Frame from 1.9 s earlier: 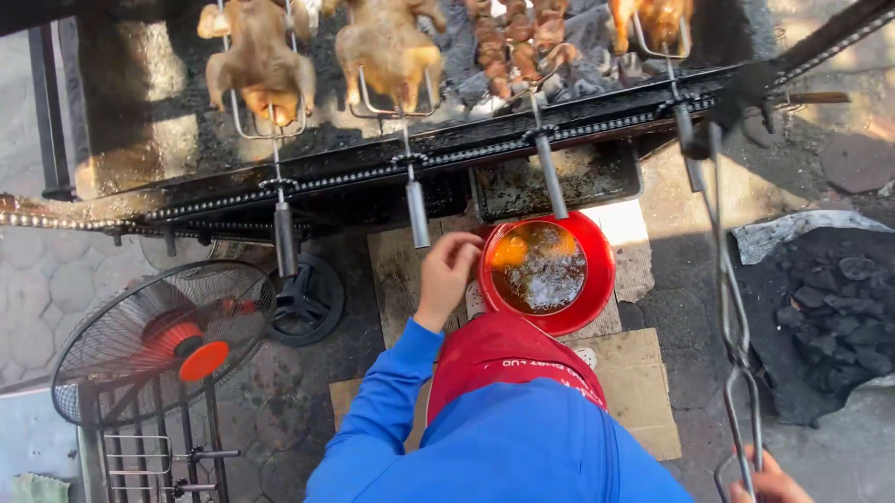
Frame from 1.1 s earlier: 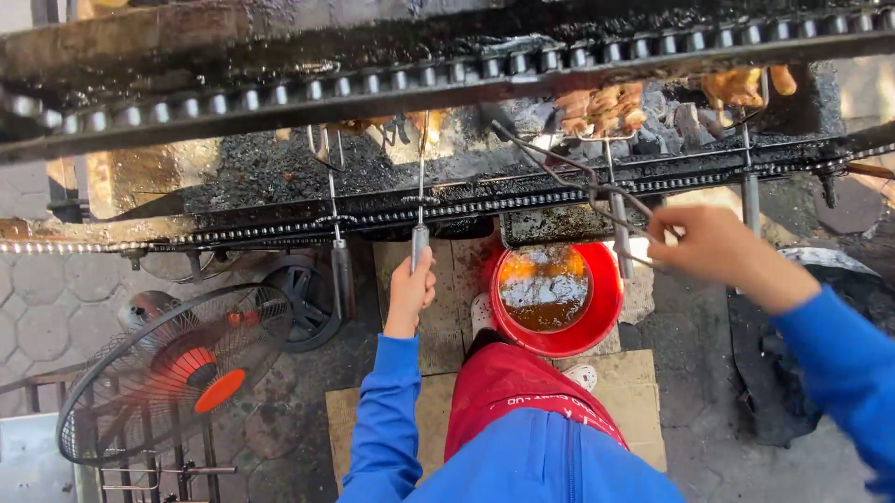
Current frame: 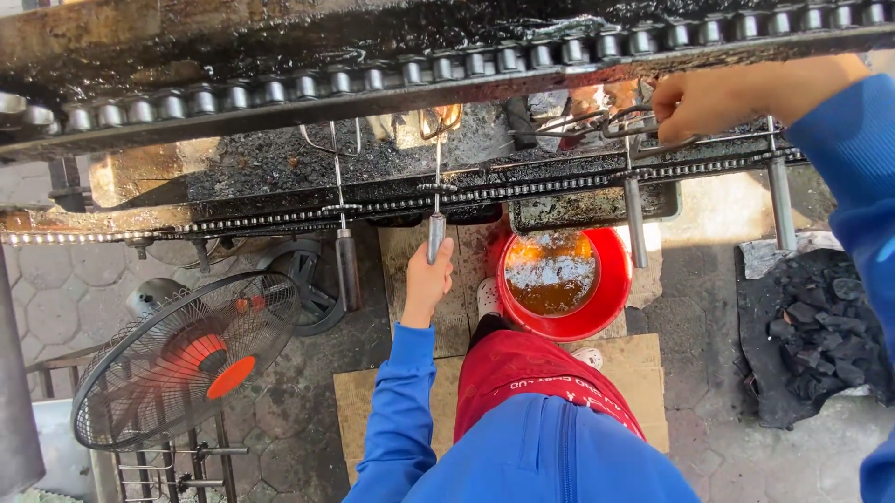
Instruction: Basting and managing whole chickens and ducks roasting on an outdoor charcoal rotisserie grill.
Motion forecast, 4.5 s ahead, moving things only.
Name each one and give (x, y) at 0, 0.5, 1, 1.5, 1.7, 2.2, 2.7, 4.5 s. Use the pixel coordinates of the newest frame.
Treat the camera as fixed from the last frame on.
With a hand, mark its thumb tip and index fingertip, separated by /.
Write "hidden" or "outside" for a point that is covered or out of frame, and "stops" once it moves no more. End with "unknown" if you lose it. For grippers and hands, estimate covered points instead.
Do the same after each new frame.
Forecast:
long metal tongs: (604, 126) (610, 121) (576, 136) (603, 155) (654, 183) (837, 372) (849, 431) (798, 326)
metal spit with pale split duck: (442, 120) (441, 114) (439, 103) (460, 91) (469, 82) (449, 74) hidden (474, 36)
short black charcoal stick: (520, 123) (518, 123) (518, 122) (521, 124) (532, 104) stops
left hand: (447, 240)/(448, 254) (448, 242)/(447, 256) (447, 242)/(447, 256) (468, 242)/(476, 252) (487, 238)/(495, 256) (452, 251)/(459, 262) (476, 292)/(499, 294) (467, 229)/(473, 227)
right hand: (669, 138)/(675, 127) (678, 153)/(687, 136) (616, 163)/(632, 138) (668, 193)/(667, 169) (740, 267)/(750, 245) outside (819, 459)/(818, 458) (824, 443)/(832, 425)

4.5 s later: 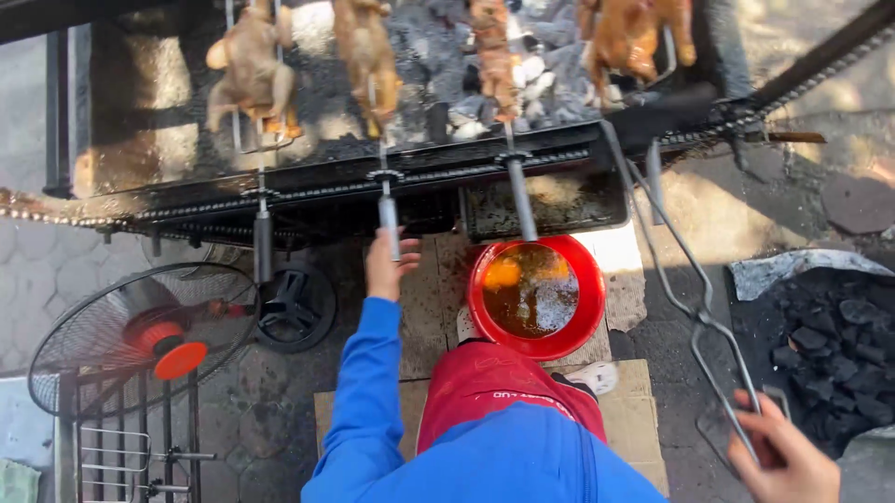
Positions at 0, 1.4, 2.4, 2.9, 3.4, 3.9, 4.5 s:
long metal tongs: (699, 316) (456, 114) (453, 108) (459, 103) (453, 122) (466, 117) (458, 111)
metal spit with pale split duck: (368, 63) (282, 50) (279, 62) stops
long black charcoal chunk: (664, 115) (421, 73) (443, 63) (454, 57) stops
left hand: (382, 229)/(395, 231) (371, 220)/(370, 228) stops
right hand: (730, 438)/(737, 418) (476, 148)/(490, 140) (469, 155)/(481, 146) (481, 144)/(494, 136) (478, 173)/(493, 169) (487, 165)/(503, 163) (478, 163)/(495, 161)

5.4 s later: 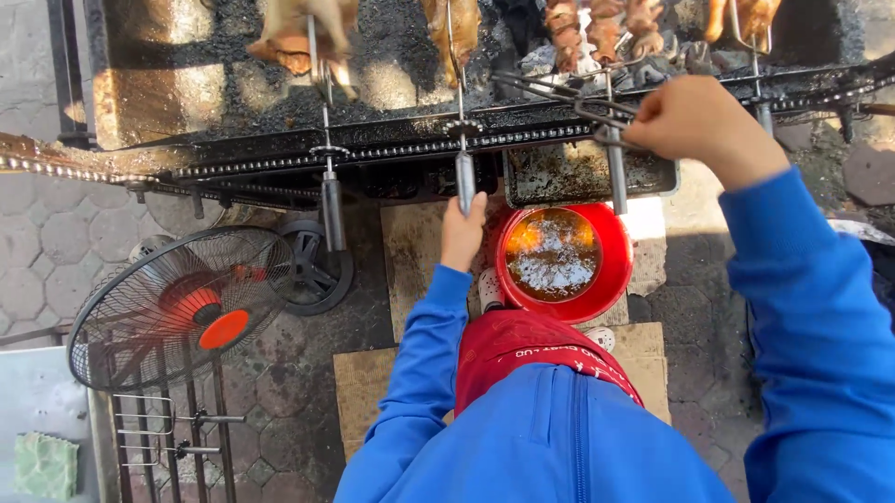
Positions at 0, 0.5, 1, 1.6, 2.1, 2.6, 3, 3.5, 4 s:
long metal tongs: (580, 102) (802, 239) (628, 107) (585, 63) (580, 57) (639, 90) (623, 98) (606, 135) hidden
metal spit with pale split duck: (453, 35) outside (463, 6) stops
short black charcoal stick: (506, 87) (505, 81) (503, 75) (517, 74) (517, 69) (511, 72) stops
left hand: (479, 195)/(474, 206) (477, 202)/(473, 205) (443, 237)/(445, 232) (434, 285)/(437, 281) (435, 285)/(438, 280) (429, 285)/(432, 279) (463, 256)/(466, 249) (435, 205)/(441, 199) (439, 220)/(443, 210)
right hand: (633, 132)/(646, 127) (849, 371)/(842, 362) (706, 168)/(713, 160) (633, 60)/(642, 58) (622, 58)/(628, 49) (723, 89)/(737, 90) (689, 116)/(702, 116) (628, 123)/(644, 127) (616, 63)/(619, 41)

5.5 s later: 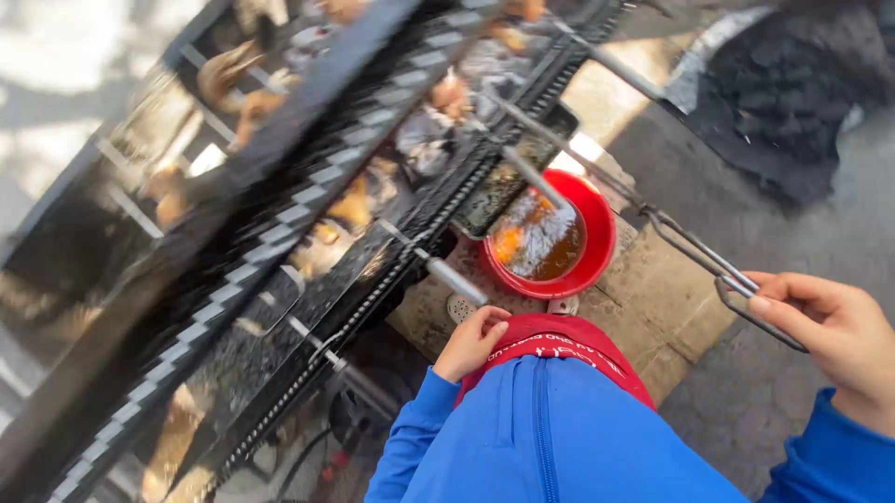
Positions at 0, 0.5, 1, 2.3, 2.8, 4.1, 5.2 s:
long metal tongs: (646, 212) (858, 242) (806, 147) (790, 164) (572, 129) (386, 100) (886, 119)
metal spit with pale split duck: (336, 224) (336, 224) (336, 224) (336, 224) (316, 160) (303, 204) (318, 157)
angular black charcoal lump: hidden hidden hidden (726, 10) (423, 115) (344, 124) hidden
left hand: (504, 327)/(505, 317) (618, 319)/(617, 314) (637, 303)/(635, 300) (609, 244)/(604, 237) (466, 276)/(442, 281) (440, 321)/(415, 328) (464, 297)/(439, 300)
right hand: (752, 305)/(746, 307) (874, 308)/(859, 312) (791, 175)/(793, 182) (827, 243)/(827, 245) (665, 173)/(672, 164) (420, 85)/(427, 75) outside/(890, 214)

